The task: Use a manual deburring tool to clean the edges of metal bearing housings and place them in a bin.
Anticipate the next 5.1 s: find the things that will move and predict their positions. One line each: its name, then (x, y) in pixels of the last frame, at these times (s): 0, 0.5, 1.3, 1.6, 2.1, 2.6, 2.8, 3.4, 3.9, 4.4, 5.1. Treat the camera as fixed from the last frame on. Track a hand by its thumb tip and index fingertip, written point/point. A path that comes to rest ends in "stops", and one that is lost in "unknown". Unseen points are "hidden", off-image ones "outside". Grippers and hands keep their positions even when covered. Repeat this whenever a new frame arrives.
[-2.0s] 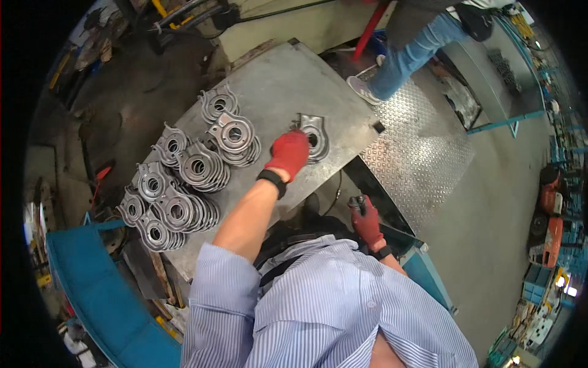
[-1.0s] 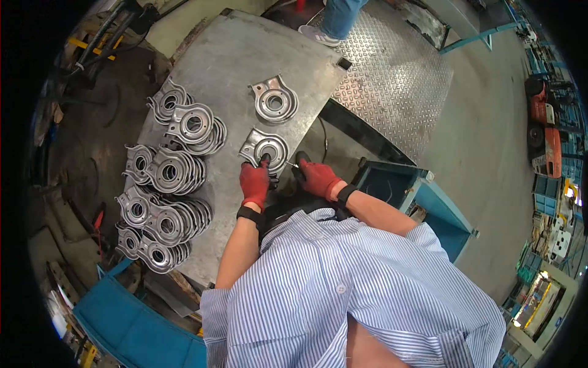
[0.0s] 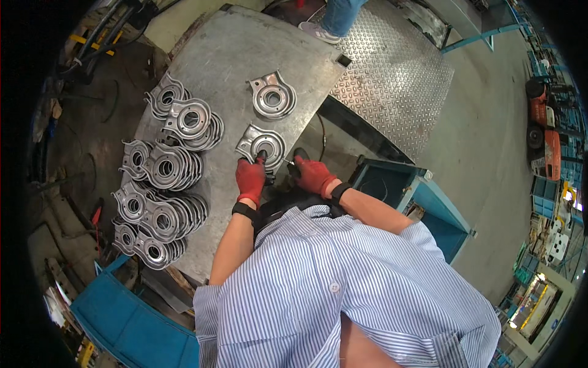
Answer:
deburring tool with black hose: (294, 167) (292, 168) (292, 166) (296, 164) (325, 159) (330, 162) (335, 162) (342, 154) (299, 167) (293, 165) (293, 167)
metal bearing housing: (263, 147) (261, 146) (264, 147) (264, 148) (176, 173) (137, 195) (131, 202) stops
metal bearing housing: (273, 96) (273, 96) (273, 96) (273, 96) (273, 96) (273, 96) (273, 96) (270, 98) (263, 146) stops
left hand: (262, 155)/(249, 160) (260, 155)/(250, 160) (262, 155)/(249, 160) (264, 155)/(252, 160) (176, 193)/(165, 194) (126, 166)/(126, 173) (122, 166)/(112, 170) (259, 105)/(250, 107) (257, 158)/(250, 166) (262, 155)/(251, 164) (261, 156)/(251, 164)
right hand: (294, 177)/(299, 163) (292, 176)/(296, 164) (294, 176)/(294, 162) (295, 174)/(296, 158) (315, 167)/(320, 153) (324, 169)/(330, 157) (326, 169)/(333, 154) (336, 162)/(344, 146) (302, 175)/(305, 163) (296, 175)/(299, 162) (293, 176)/(297, 162)

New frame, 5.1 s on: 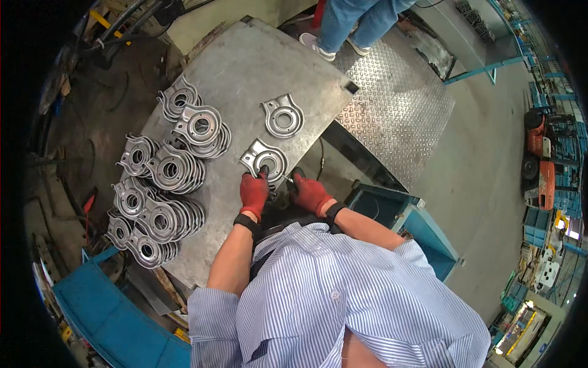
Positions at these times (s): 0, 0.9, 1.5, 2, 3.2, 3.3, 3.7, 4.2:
deburring tool with black hose: (292, 185) (295, 182) (332, 181) (336, 184) (307, 174) (306, 175) (300, 172) (298, 173)
metal bearing housing: (266, 162) (270, 160) (170, 134) (138, 151) (132, 156) stops
metal bearing housing: (283, 118) (283, 118) (283, 118) (283, 118) (281, 147) stops
left hand: (263, 170)/(252, 177) (266, 170)/(255, 175) (156, 153)/(154, 163) (134, 161)/(126, 169) (275, 156)/(257, 161) stops
right hand: (291, 194)/(297, 181) (293, 190)/(297, 178) (321, 185)/(327, 174) (325, 189)/(335, 174) (307, 182)/(311, 171) (306, 182)/(310, 172) (303, 182)/(307, 171) (300, 180)/(304, 171)

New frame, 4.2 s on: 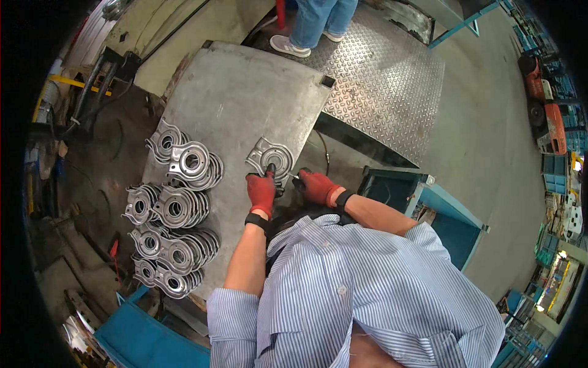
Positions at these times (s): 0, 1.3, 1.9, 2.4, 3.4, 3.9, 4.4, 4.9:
deburring tool with black hose: (298, 180) (298, 183) (334, 171) (333, 177) (302, 174) (366, 125) (365, 87) (360, 93)
metal bearing housing: (272, 159) (279, 157) (258, 182) (167, 282) stops
left hand: (271, 170)/(255, 177) (275, 168)/(262, 176) (246, 204)/(232, 206) (166, 296)/(156, 298) (317, 197)/(318, 179) (364, 171)/(363, 165) (370, 140)/(369, 134) (352, 124)/(347, 120)
right hand: (301, 187)/(303, 177) (306, 182)/(305, 168) (334, 164)/(335, 153) (335, 168)/(336, 161) (296, 149)/(288, 154) (350, 125)/(346, 119) (350, 109)/(359, 98) (376, 135)/(375, 133)

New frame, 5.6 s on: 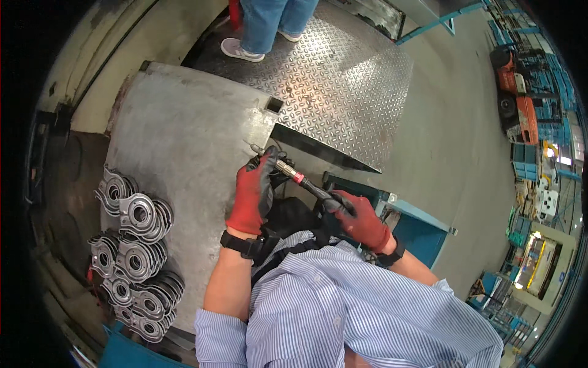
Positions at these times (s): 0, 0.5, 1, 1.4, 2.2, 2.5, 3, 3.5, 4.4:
deburring tool with black hose: (291, 173) (300, 165) (305, 112) (283, 106) (248, 142) (225, 187) stops
metal bearing housing: (148, 327) (148, 327) (148, 327) (148, 327) (148, 327) (148, 327) (144, 325) (149, 322) (174, 331)
stack of metal bearing housings: (153, 325) (153, 325) (153, 325) (153, 325) (153, 325) (153, 325) (153, 325) (157, 321) (177, 328)
left hand: (272, 154)/(282, 156) (281, 148)/(291, 147) (233, 223)/(217, 210) (229, 255)/(216, 247) (194, 334)/(196, 330) (170, 341)/(166, 337) (148, 326)/(144, 312) (154, 317)/(149, 303) (168, 330)/(168, 320)
right hand: (333, 213)/(331, 195) (346, 199)/(338, 198) (343, 129)/(350, 128) (315, 101)/(324, 97) (270, 134)/(260, 118) (214, 300)/(199, 284) (167, 304)/(163, 298) (157, 300)/(160, 300) (172, 311)/(181, 309)

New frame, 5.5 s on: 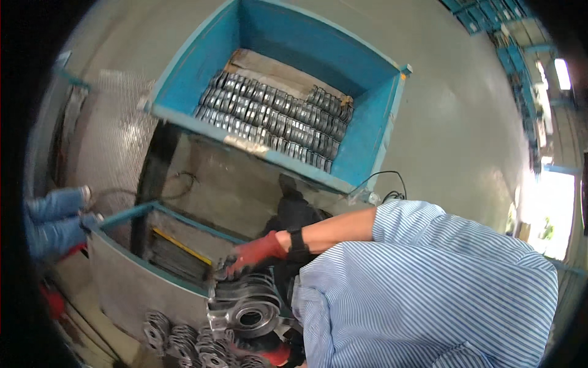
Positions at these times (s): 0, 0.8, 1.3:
metal bearing housing: (246, 316) (317, 84) (301, 66)
stack of metal bearing housings: (246, 302) (318, 85) (306, 73)
left hand: (244, 307)/(228, 300) (277, 81)/(272, 83) (288, 70)/(287, 74)
right hand: (233, 277)/(228, 275) (331, 99)/(330, 97) (316, 80)/(318, 85)

